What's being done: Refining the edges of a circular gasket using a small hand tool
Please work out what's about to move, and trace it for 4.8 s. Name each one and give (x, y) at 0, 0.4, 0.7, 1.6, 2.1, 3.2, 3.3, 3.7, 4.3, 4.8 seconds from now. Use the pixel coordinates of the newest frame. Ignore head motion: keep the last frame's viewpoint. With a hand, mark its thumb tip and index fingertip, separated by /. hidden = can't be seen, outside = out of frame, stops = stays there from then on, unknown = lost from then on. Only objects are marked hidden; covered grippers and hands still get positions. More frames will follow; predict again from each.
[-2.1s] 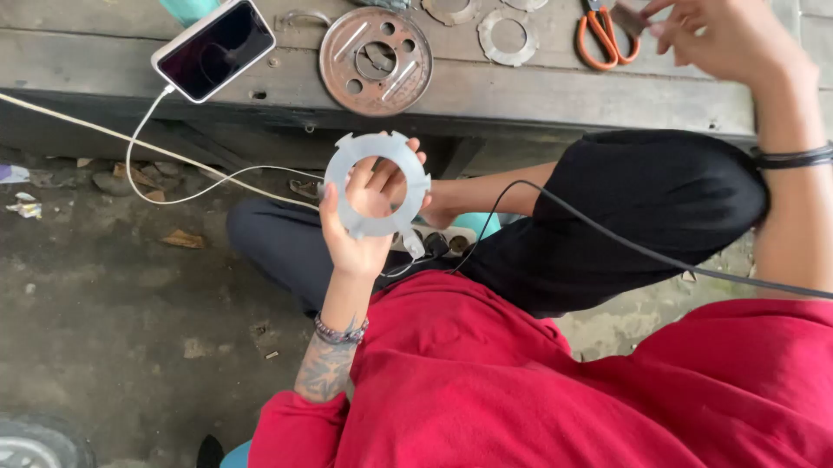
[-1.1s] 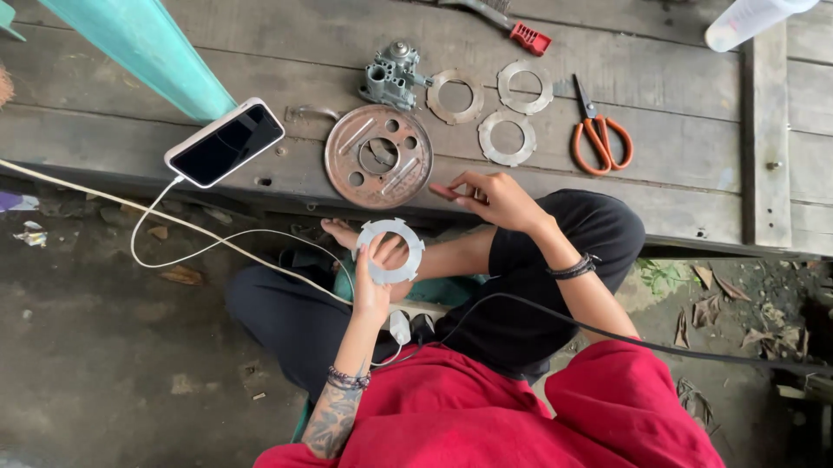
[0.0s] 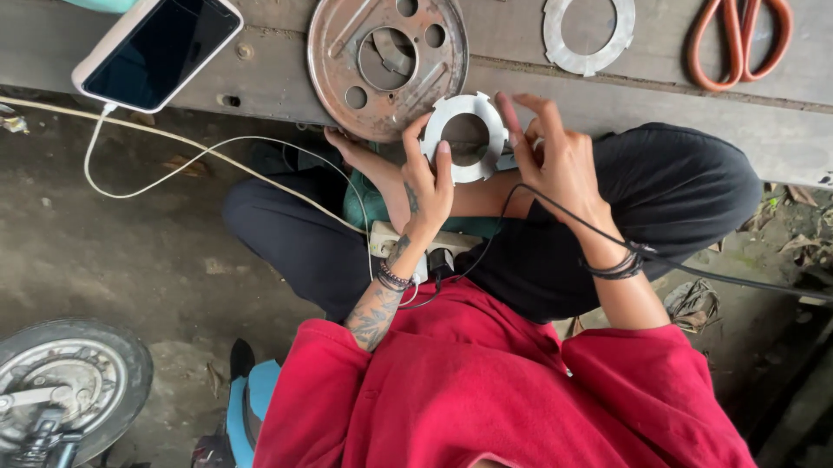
silver notched ring gasket: (465, 138) (461, 146) (447, 148) (448, 157) (415, 225) (443, 267) (440, 266) (453, 285) (446, 277) (450, 252)
small red-handled brush: (513, 122) (528, 192) (521, 231) (482, 164) (475, 237) (485, 258) (483, 262) (483, 252) (521, 272) (522, 254)
left hand: (438, 143)/(430, 115) (432, 149)/(428, 114) (416, 153)/(413, 122) (420, 155)/(421, 126) (371, 212)/(388, 178) (409, 271)/(428, 234) (400, 271)/(414, 224) (434, 290)/(454, 247) (412, 302)/(438, 247) (232, 140)/(177, 115)
right hand: (518, 139)/(517, 99) (524, 195)/(533, 175) (512, 242)/(522, 231) (489, 187)/(485, 157) (500, 241)/(485, 228) (494, 262)/(500, 270) (493, 270)/(497, 266) (487, 265)/(496, 259) (464, 267)/(476, 271) (481, 249)/(474, 249)

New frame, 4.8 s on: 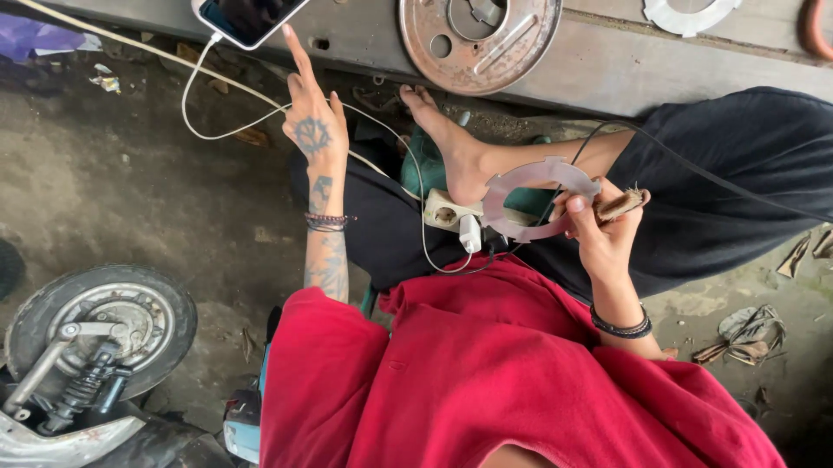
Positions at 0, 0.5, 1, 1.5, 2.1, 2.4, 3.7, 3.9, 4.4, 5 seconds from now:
silver notched ring gasket: (536, 200) (519, 206) (524, 202) (522, 203) (480, 221) (489, 256) outside outside outside outside
small red-handled brush: (618, 205) (598, 205) (603, 201) (600, 200) (543, 209) (547, 243) outside outside outside outside
left hand: (323, 84)/(288, 42) (325, 75)/(265, 33) (380, 92)/(305, 51) (428, 129)/(395, 75) (450, 241)/(495, 187) (440, 268)/(494, 222) outside outside outside outside
right hand: (574, 195)/(561, 201) (555, 197)/(543, 205) (559, 195)/(547, 200) (555, 196)/(543, 201) (528, 230)/(548, 188) (568, 262)/(568, 241) outside outside outside outside

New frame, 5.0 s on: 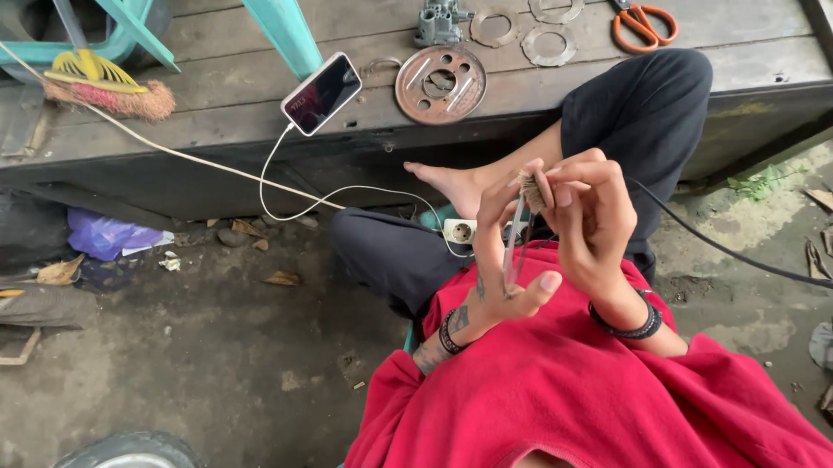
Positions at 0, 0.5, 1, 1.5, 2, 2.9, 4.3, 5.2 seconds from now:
small red-handled brush: (540, 192) (536, 204) (532, 215) (526, 217) (563, 193) (533, 242) (552, 193) (571, 196)
left hand: (565, 281)/(520, 174) (563, 285)/(523, 171) (563, 285)/(536, 177) (557, 275)/(525, 177) (563, 280)/(544, 188) (557, 276)/(535, 190) (503, 278)/(535, 174) (543, 284)/(558, 184)
right hand: (569, 185)/(555, 174) (545, 215)/(542, 202) (537, 228)/(541, 214) (545, 213)/(551, 214) (584, 195)/(590, 195) (537, 250)/(540, 231) (557, 200)/(552, 193) (590, 187)/(589, 189)

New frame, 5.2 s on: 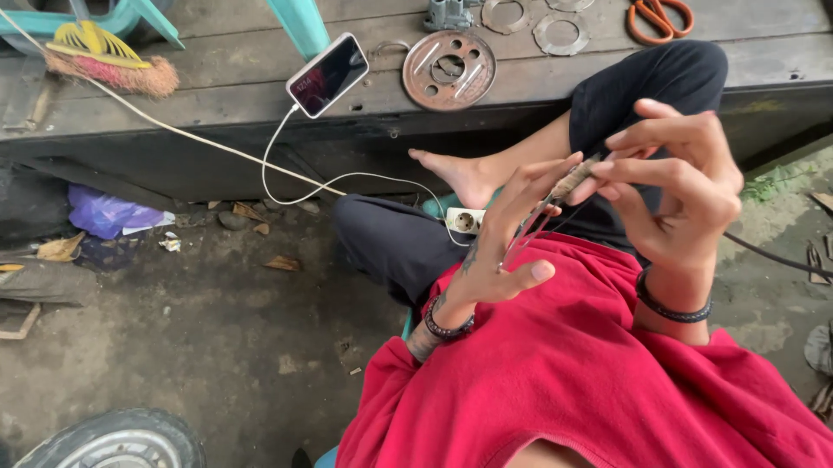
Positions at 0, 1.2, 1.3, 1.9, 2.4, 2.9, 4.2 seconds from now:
silver notched ring gasket: (544, 214) (507, 212) (499, 206) (483, 212) (502, 230) stops
small red-handled brush: (586, 175) (485, 202) (491, 186) (485, 198) (534, 177) (545, 164) (540, 200)
left hand: (554, 263)/(573, 163) (532, 226)/(516, 153) (519, 250)/(496, 140) (504, 255)/(465, 141) (546, 270)/(501, 166) (531, 275)/(515, 170) (541, 268)/(521, 167)
right hand: (607, 166)/(606, 168) (497, 210)/(492, 183) (509, 199)/(502, 172) (497, 202)/(488, 193) (544, 184)/(547, 161) (553, 175)/(561, 152) (539, 204)/(561, 181)

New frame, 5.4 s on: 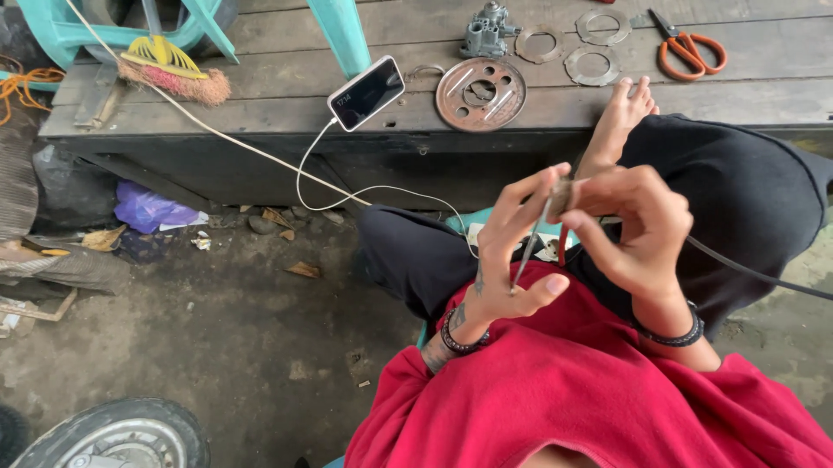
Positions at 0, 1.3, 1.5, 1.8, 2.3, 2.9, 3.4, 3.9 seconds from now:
silver notched ring gasket: (534, 237) (538, 236) (533, 232) (535, 237) (536, 237) (535, 238) (523, 223) (530, 250)
small red-handled brush: (566, 208) (602, 180) (579, 205) (585, 202) (580, 207) (565, 204) (539, 211) (542, 234)
left hand: (565, 273)/(548, 176) (510, 303)/(558, 181) (501, 303)/(553, 177) (514, 304)/(559, 183) (524, 323)/(552, 178) (492, 323)/(552, 179) (505, 286)/(531, 172) (551, 322)/(549, 193)
right hand: (564, 212)/(586, 194) (580, 205)/(570, 219) (560, 233)/(540, 247) (564, 231)/(554, 240) (565, 233)/(553, 241) (571, 215)/(573, 208) (536, 221)/(546, 210) (537, 238)/(541, 215)

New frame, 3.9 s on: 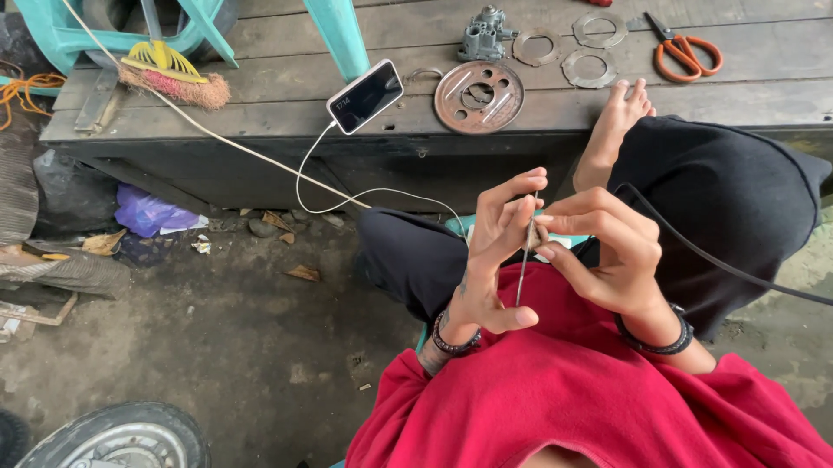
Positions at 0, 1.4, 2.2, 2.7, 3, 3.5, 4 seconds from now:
silver notched ring gasket: (527, 251) (535, 241) (538, 242) (531, 234) (530, 232) (523, 237) (528, 240)
small red-handled brush: (539, 235) (578, 190) (589, 194) (574, 209) (563, 215) (581, 176) (568, 218)
left hand: (548, 322)/(545, 195) (526, 299)/(548, 191) (522, 291)/(554, 195) (514, 294)/(547, 185) (514, 296)/(543, 184) (511, 307)/(545, 188) (516, 311)/(548, 194)
right hand: (534, 239)/(538, 216) (573, 220)/(564, 224) (570, 230)/(563, 240) (553, 252)/(534, 255) (545, 258)/(530, 265) (560, 209)/(556, 216) (543, 245)/(544, 256)

